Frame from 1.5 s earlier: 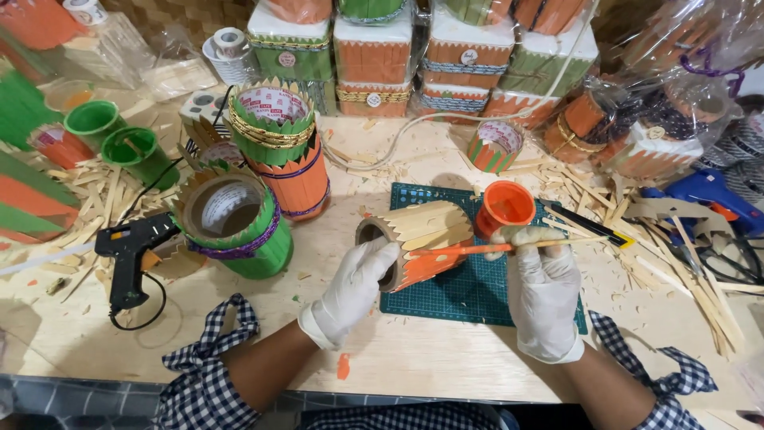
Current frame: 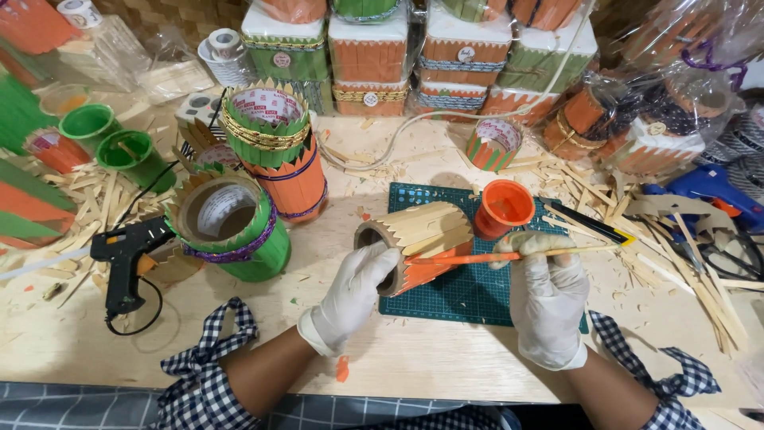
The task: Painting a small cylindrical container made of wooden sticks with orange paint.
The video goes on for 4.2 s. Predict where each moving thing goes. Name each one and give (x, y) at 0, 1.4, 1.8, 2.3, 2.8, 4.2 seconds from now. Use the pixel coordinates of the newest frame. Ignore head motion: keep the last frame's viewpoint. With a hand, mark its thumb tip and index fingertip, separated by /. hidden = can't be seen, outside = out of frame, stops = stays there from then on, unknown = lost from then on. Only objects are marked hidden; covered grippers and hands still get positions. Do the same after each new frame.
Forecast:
orange-stained paintbrush: (511, 256) (594, 219) (562, 192) (597, 188) (621, 194) (510, 238)
left hand: (389, 256)/(399, 267) (388, 258)/(399, 259) (383, 258)/(393, 271) (383, 254)/(383, 273) (387, 254)/(384, 273) (378, 248)/(384, 242)
right hand: (534, 248)/(523, 250) (609, 213)/(598, 215) (543, 190)/(552, 187) (615, 176)/(606, 180) (628, 185)/(618, 189) (523, 228)/(512, 229)

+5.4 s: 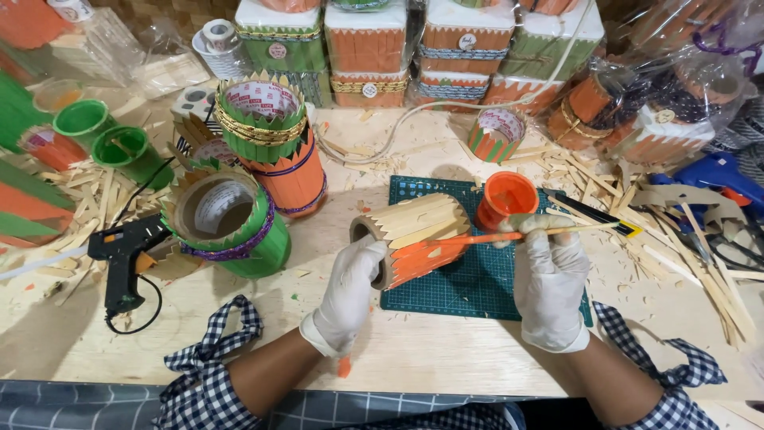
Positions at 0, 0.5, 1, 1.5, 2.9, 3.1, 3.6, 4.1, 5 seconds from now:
orange-stained paintbrush: (521, 235) (495, 246) (507, 240) (514, 241) (525, 234) (531, 233) (525, 236) (539, 233) (549, 227)
right hand: (536, 226)/(523, 229) (520, 236)/(508, 240) (525, 231)/(512, 233) (523, 233)/(511, 235) (539, 224)/(528, 229) (542, 221)/(532, 225) (538, 223)/(528, 229) (557, 221)/(546, 226) (565, 214)/(552, 218)

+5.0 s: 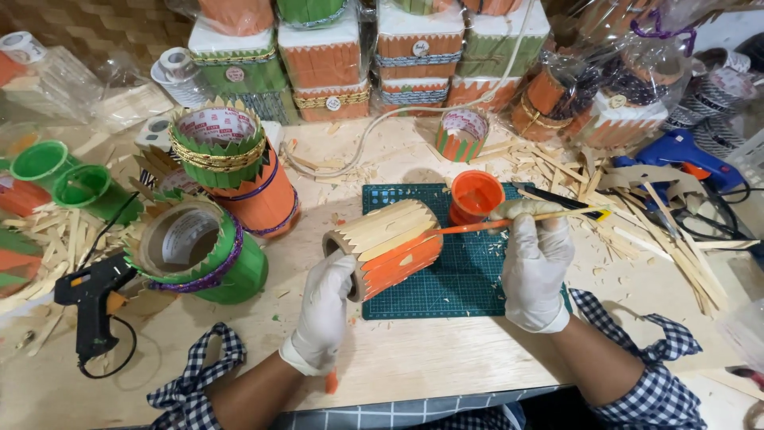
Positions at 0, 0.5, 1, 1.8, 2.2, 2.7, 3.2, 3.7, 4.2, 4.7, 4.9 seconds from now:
orange-stained paintbrush: (511, 222) (506, 228) (520, 225) (559, 183) (528, 188) (560, 196) (498, 222) (507, 217) (504, 220) (493, 231) (486, 233)
left hand: (349, 260)/(358, 275) (348, 258)/(335, 285) (352, 256)/(354, 269) (332, 235)/(344, 282) (341, 246)/(340, 276) (346, 242)/(348, 271) (343, 240)/(343, 265) stops
right hand: (525, 208)/(512, 213) (517, 224)/(507, 219) (531, 213)/(519, 217) (562, 181)/(572, 167) (511, 187)/(521, 181) (556, 186)/(555, 187) (505, 207)/(509, 216) (506, 202)/(504, 214) (496, 209)/(492, 221) (494, 216)/(489, 223) (483, 222)/(479, 226)

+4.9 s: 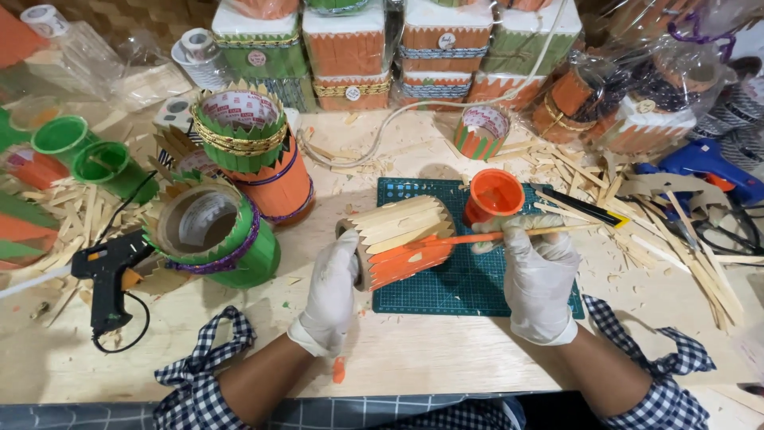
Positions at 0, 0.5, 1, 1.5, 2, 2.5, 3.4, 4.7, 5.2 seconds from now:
orange-stained paintbrush: (507, 234) (519, 231) (507, 237) (521, 231) (540, 227) (540, 228) (541, 228) (551, 231) (550, 234)
right hand: (505, 222)/(500, 226) (524, 216)/(517, 221) (500, 230)/(497, 230) (523, 216)/(516, 226) (540, 209)/(534, 222) (536, 210)/(524, 226) (540, 211)/(534, 224) (539, 210)/(535, 224) (543, 218)/(535, 233)

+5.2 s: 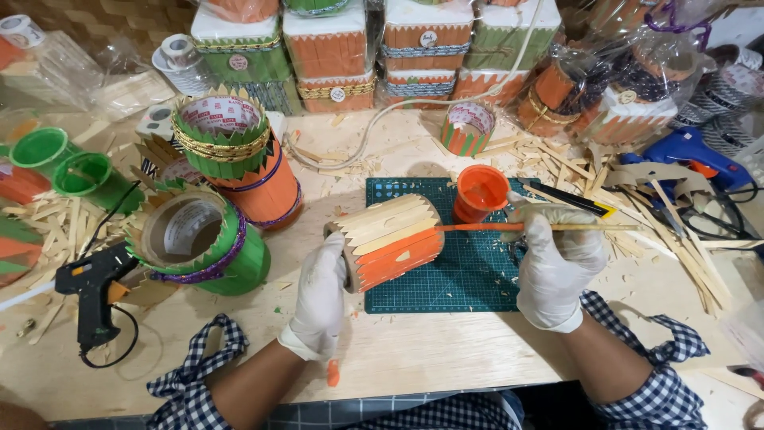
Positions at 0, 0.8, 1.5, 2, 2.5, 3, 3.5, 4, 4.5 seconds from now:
orange-stained paintbrush: (535, 227) (531, 228) (533, 226) (543, 229) (541, 230) (536, 235) (592, 198) (593, 185) (607, 195)
left hand: (341, 238)/(338, 263) (343, 236)/(340, 262) (342, 237)/(339, 262) (343, 236)/(341, 263) (342, 235)/(337, 262) (342, 238)/(341, 261) (343, 241)/(333, 265) (359, 246)/(346, 271) (360, 249)/(354, 266)
right hand: (527, 212)/(520, 227) (518, 212)/(511, 224) (521, 210)/(516, 221) (532, 213)/(526, 225) (529, 214)/(526, 223) (519, 218)/(514, 229) (600, 188)/(613, 190) (592, 176)/(585, 177) (614, 191)/(611, 186)

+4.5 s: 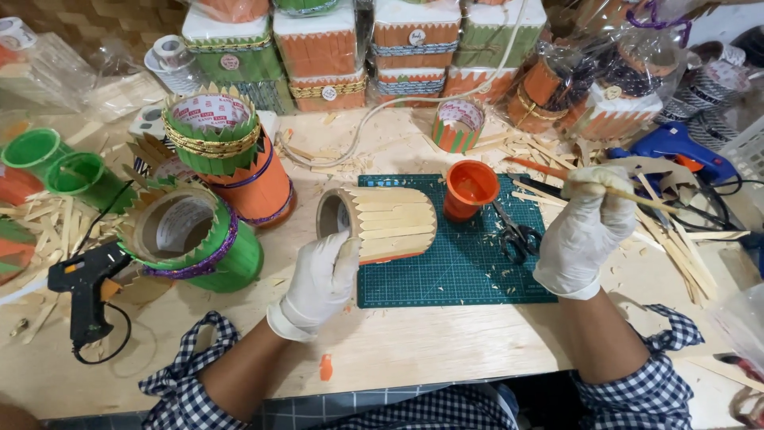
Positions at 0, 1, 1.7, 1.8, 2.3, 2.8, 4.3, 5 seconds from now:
partly painted wooden stick cylinder: (380, 225) (373, 230) (368, 225) stops
orange-stained paintbrush: (591, 184) (543, 167) (543, 170) (514, 184) (455, 222) (464, 224) (451, 228) (459, 225)
left hand: (353, 242)/(348, 260) (338, 232)/(342, 265) (334, 221)/(329, 253) (330, 222)/(338, 239) (330, 224)/(345, 237) (332, 220)/(349, 238) (332, 220)/(354, 235) (331, 228)/(348, 243)
right hand: (598, 180)/(594, 175) (541, 157)/(531, 161) (569, 160)/(563, 159) (538, 170)/(524, 170) (475, 208)/(467, 209) (480, 208)/(469, 215) (467, 217)/(457, 221) (476, 212)/(466, 216)

